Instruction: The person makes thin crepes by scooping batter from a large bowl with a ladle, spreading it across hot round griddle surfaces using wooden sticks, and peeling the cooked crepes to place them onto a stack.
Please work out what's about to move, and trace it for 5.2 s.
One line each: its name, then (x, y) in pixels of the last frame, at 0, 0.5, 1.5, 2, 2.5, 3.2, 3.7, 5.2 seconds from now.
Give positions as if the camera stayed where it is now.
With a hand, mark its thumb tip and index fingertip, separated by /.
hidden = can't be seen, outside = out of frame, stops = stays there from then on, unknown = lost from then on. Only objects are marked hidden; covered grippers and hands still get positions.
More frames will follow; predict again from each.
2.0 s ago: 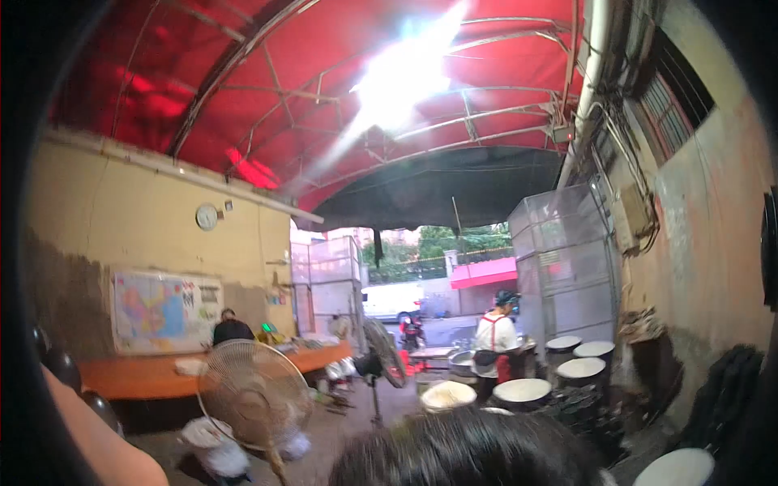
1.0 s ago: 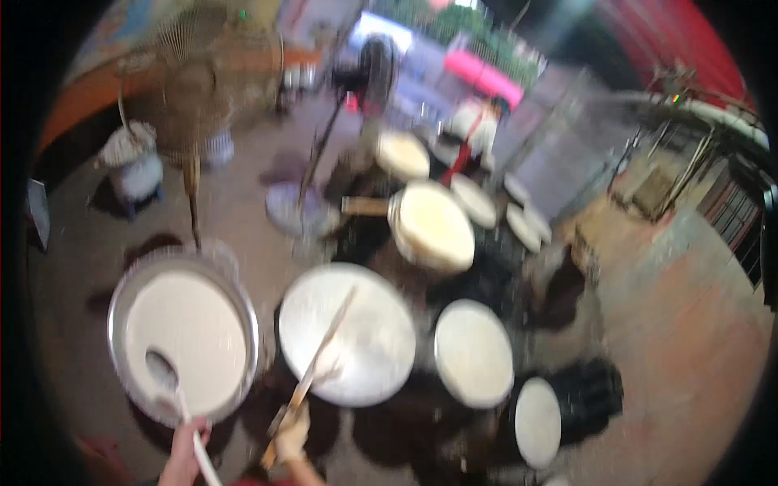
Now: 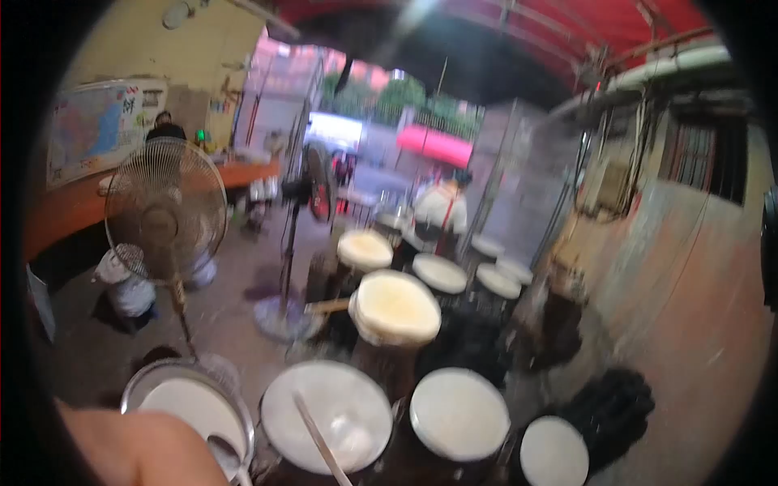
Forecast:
metal ladle with white handle: (237, 469) outside (285, 478) (307, 450) (262, 451) (197, 470) (211, 480) (211, 480)
long flat wooden spreader stick: (331, 459) (380, 444) (379, 449) (342, 475) (303, 467) (210, 448) (227, 471) (227, 471)
left hand: outside outside (293, 485)/outside (315, 458)/(311, 458) (264, 453)/(259, 454) (200, 467)/(202, 471) outside unknown
right hand: outside (397, 469)/(392, 463) (377, 464)/(381, 456) outside outside (231, 479)/(235, 470) outside outside

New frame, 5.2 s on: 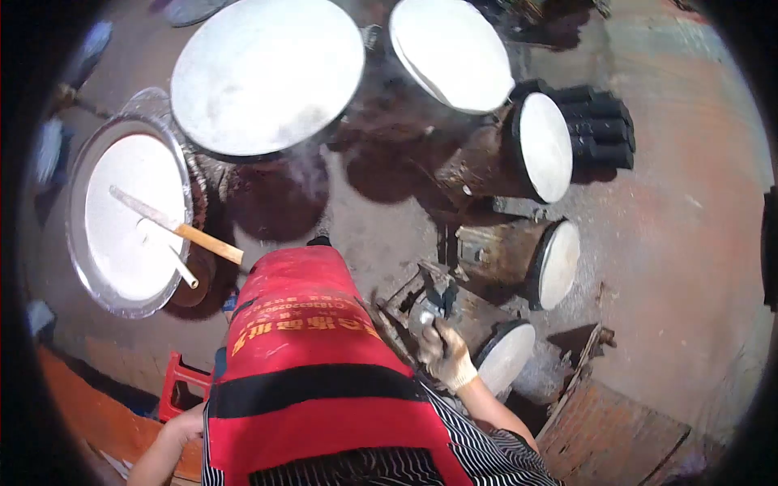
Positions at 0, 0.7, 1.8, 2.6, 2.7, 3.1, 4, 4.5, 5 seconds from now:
pale thin crepe: (452, 51) (452, 51) (452, 51) (452, 51) (452, 51) (458, 48) outside outside outside
left hand: (230, 419)/(236, 422) (186, 342)/(184, 333) (310, 282)/(292, 248) (392, 302)/(375, 284) (378, 301)/(358, 289) (248, 217)/(245, 248) (297, 189)/(290, 206) unknown
right hand: (445, 321)/(430, 320) (348, 288)/(337, 275) (363, 289)/(356, 252) (470, 238)/(438, 215) (475, 190)/(451, 172) (458, 67)/(464, 66) outside unknown

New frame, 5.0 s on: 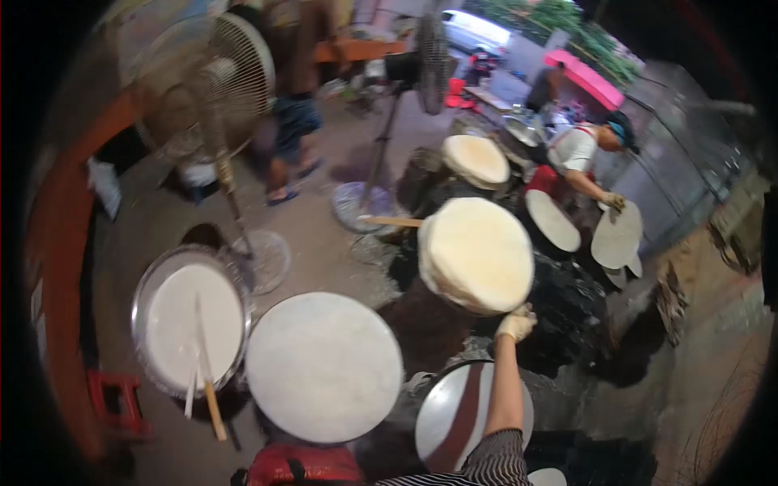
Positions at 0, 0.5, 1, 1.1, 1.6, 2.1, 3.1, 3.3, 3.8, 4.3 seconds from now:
metal ladle with white handle: (192, 382) (188, 371) (179, 344) (171, 330) (69, 267) (129, 329) (511, 461) (510, 456) (555, 428) (490, 423)
long flat wooden spreader stick: (207, 374) (207, 374) (219, 376) (225, 378) (229, 342) (277, 400) outside (483, 483) (490, 470) (501, 444)

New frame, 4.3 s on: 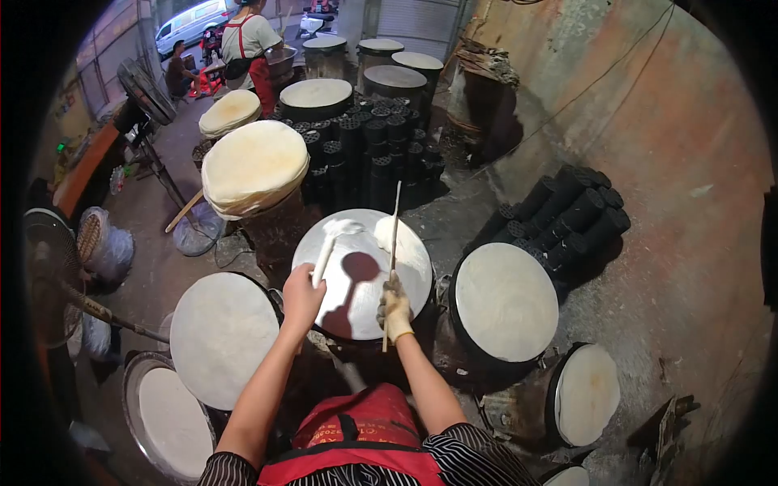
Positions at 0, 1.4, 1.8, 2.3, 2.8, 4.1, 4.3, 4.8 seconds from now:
metal ladle with white handle: (326, 253) (321, 386) (324, 393) (333, 400) (307, 381) (251, 445) (266, 436) (324, 408)
long flat wooden spreader stick: (393, 265) (396, 259) (404, 249) (381, 265) (399, 325) (300, 362) (363, 365) (415, 347)
left hand: (320, 278)/(314, 269) (342, 387)/(340, 394) (342, 392)/(342, 399) (352, 402)/(353, 408) (323, 394)/(323, 398) (268, 465)/(264, 451) (285, 458)/(277, 443) (343, 427)/(334, 413)
right hand: (396, 280)/(388, 282) (407, 276)/(402, 265) (413, 273)/(405, 264) (408, 280)/(399, 275) (422, 341)/(415, 331) (317, 366)/(309, 368) (373, 374)/(367, 365) (419, 362)/(412, 356)

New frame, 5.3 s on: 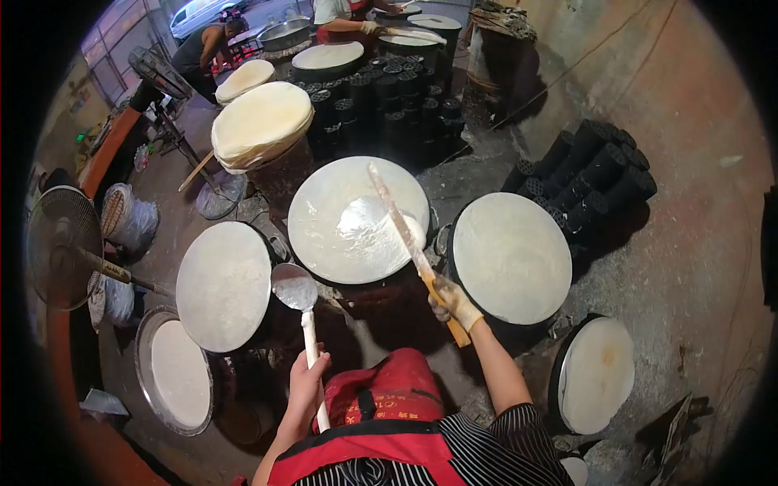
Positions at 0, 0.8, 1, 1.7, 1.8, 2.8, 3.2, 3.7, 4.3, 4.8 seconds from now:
metal ladle with white handle: (308, 330) (283, 332) (283, 331) (283, 333) (289, 322) (265, 292) (304, 366) (466, 407) (542, 384) (592, 424)
long flat wooden spreader stick: (418, 258) (376, 241) (377, 255) (390, 242) (366, 269) (327, 293) (334, 337) (446, 408) (525, 389) (584, 422)
thin crepe with browned spot: (597, 374) (597, 374) (597, 374) (597, 374) (597, 374) (597, 374) (597, 374) (597, 374) (604, 391) outside
left hand: (327, 352)/(323, 342) (292, 345)/(294, 344) (291, 348)/(292, 346) (293, 347)/(293, 347) (297, 328)/(295, 333) (270, 293)/(272, 299) (308, 364)/(308, 377) (461, 410)/(462, 417) (537, 383)/(536, 394) (591, 421)/(585, 431)
right hand: (435, 280)/(427, 276) (377, 264)/(380, 256) (373, 278)/(381, 267) (393, 265)/(397, 255) (388, 305)/(390, 289) (354, 339)/(353, 318) (347, 386)/(361, 364) (569, 433)/(572, 432) (611, 437)/(604, 441) outside

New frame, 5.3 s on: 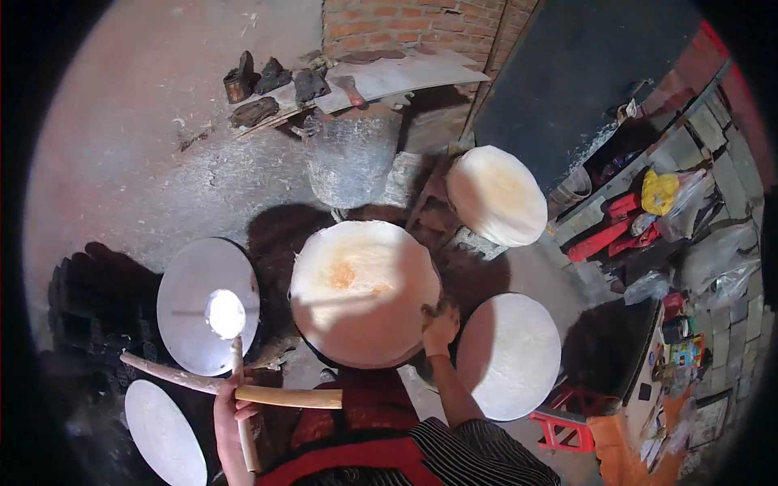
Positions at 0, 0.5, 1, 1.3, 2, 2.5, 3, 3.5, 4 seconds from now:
metal ladle with white handle: (237, 362) (225, 335) (261, 364) (305, 423) outside outside outside hidden hidden
long flat wooden spreader stick: (229, 389) (210, 359) (246, 389) (308, 455) outside outside outside outside hidden
thin crepe with browned spot: (365, 292) (365, 289) (523, 127) (515, 193) (488, 200) stops
cream thin crepe: (301, 366) (353, 290) (563, 111) (538, 193) hidden hidden hidden hidden hidden
left hand: (232, 373)/(245, 367) (222, 350)/(236, 346) (258, 375)/(271, 372) (303, 435)/(315, 433) outside outside outside unknown
right hand: (425, 303)/(442, 293) (427, 264)/(440, 261) (554, 149)/(560, 134) (511, 213)/(513, 200) outside outside outside outside unknown

